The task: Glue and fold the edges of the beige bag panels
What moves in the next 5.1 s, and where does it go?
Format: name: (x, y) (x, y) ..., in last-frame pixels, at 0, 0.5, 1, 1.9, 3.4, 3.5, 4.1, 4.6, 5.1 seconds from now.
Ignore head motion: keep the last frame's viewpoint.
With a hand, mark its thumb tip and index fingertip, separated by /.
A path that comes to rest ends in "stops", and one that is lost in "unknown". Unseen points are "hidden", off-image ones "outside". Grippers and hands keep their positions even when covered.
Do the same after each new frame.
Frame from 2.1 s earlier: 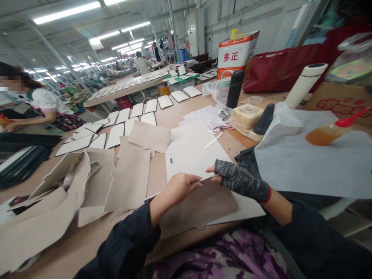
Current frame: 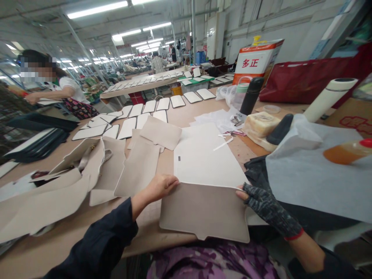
beige bag panel: (138, 168) (141, 168) (153, 164) (181, 185) (191, 202) (193, 200) (192, 196) (188, 191) hidden
left hand: (178, 182)/(176, 186) (144, 163)/(141, 155) (141, 164)/(142, 162) (193, 189)/(192, 188) (189, 179)/(187, 183) (192, 178)/(190, 183) (191, 180)/(191, 185) (189, 175)/(188, 178) (176, 168)/(177, 158)

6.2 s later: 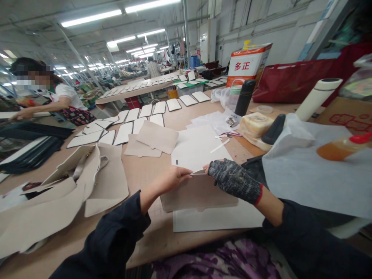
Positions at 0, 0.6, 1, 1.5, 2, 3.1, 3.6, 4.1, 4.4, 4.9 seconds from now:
beige bag panel: (158, 137) (158, 137) (158, 137) (158, 137) (158, 137) (158, 137) (156, 137) (168, 150) (179, 162) (179, 197)
left hand: (190, 177)/(196, 178) (188, 175)/(190, 176) (201, 174)/(204, 172) (209, 173)/(210, 175) (202, 176)/(201, 179) (188, 167)/(188, 167) (164, 146)/(163, 148) unknown
right hand: (215, 176)/(207, 171) (220, 170)/(216, 165) (220, 169)/(217, 169) (220, 169)/(215, 164) (222, 176)/(222, 178) unknown

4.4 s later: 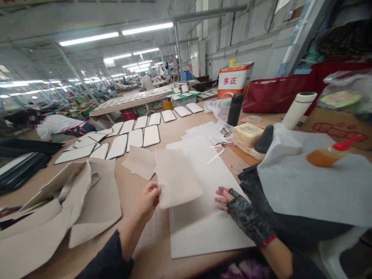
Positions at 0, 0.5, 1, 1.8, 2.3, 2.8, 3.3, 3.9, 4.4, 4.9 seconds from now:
beige bag panel: (176, 177) (177, 217) (176, 213) (180, 214) (185, 217) (201, 222) (207, 217) (206, 220) (205, 222) (205, 223)
left hand: (164, 188)/(159, 189) (164, 233)/(159, 219) (181, 218)/(180, 209) (169, 207)/(169, 215) (187, 203)/(186, 210) (169, 197)/(173, 191) (174, 205)/(180, 204) (189, 203)/(192, 205) (186, 205)/(185, 211) (189, 202)/(193, 201)
right hand: (222, 191)/(219, 191) (203, 204)/(202, 200) (188, 204)/(190, 211) (203, 199)/(204, 202) (196, 215)/(194, 210) (224, 203)/(216, 193) (222, 185)/(218, 186) (219, 190)/(217, 190) (225, 191)/(218, 183) (224, 189)/(219, 189)

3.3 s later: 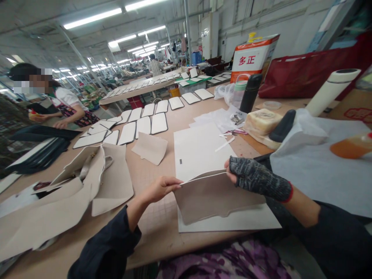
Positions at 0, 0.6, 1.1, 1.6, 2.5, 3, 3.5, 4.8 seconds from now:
beige bag panel: (214, 198) (212, 200) (209, 203) (209, 203) (209, 203) (208, 205) (207, 213) (214, 217)
left hand: (181, 187)/(187, 186) (196, 186)/(198, 188) (193, 187)/(191, 192) (196, 185)/(200, 184) (201, 182)/(202, 183) (185, 180)/(185, 185) (180, 177)/(183, 183) (188, 159)/(187, 169)
right hand: (230, 171)/(225, 171) (227, 175)/(224, 175) (233, 176)/(226, 169) (232, 174)/(226, 174) (226, 182)/(228, 182) (225, 185)/(220, 177) (206, 175)/(205, 179) (237, 208)/(230, 200)

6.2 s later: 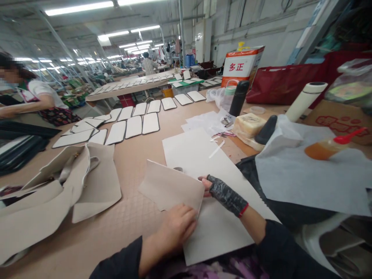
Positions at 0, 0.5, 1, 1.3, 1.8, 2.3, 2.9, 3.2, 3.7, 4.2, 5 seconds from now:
beige bag panel: (173, 190) (170, 190) (195, 223) (194, 231) (192, 233) (188, 233) (193, 227) (187, 216) (186, 216) (191, 209) (191, 207)
left hand: (195, 224)/(197, 221) (160, 192)/(160, 181) (174, 190)/(167, 180) (180, 194)/(178, 195) (180, 194)/(179, 202) (181, 197)/(178, 205) (177, 198)/(174, 209) (173, 198)/(171, 209) (183, 195)/(182, 206) (164, 192)/(170, 186) (181, 193)/(186, 190)
right hand: (201, 179)/(197, 179) (185, 182)/(180, 179) (192, 193)/(194, 196) (184, 197)/(187, 199) (181, 197)/(185, 200) (181, 204)/(181, 205) (189, 194)/(188, 186) (208, 200)/(201, 194) (193, 203)/(190, 197) (202, 192)/(197, 186) (200, 186)/(197, 181)

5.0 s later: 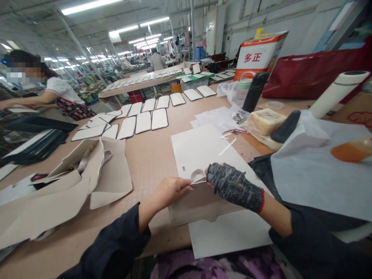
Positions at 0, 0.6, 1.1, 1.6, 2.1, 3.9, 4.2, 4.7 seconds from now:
beige bag panel: (201, 203) (207, 203) (207, 203) (207, 204) (210, 208) hidden hidden hidden
beige bag panel: (62, 200) (62, 200) (62, 200) (62, 200) (62, 200) (95, 187) (182, 200) (183, 203)
left hand: (191, 188)/(195, 185) (194, 187)/(198, 186) (212, 182)/(217, 182) (214, 181)/(216, 182) (200, 185)/(200, 187) (135, 179)/(140, 169) (218, 239)/(212, 212) (196, 190)/(192, 199)
right hand: (210, 183)/(207, 178) (226, 177)/(221, 173) (224, 175)/(220, 175) (229, 176)/(227, 176) (232, 178)/(229, 181) (235, 196)/(232, 190) (206, 189)/(201, 193) (194, 190)/(198, 195)

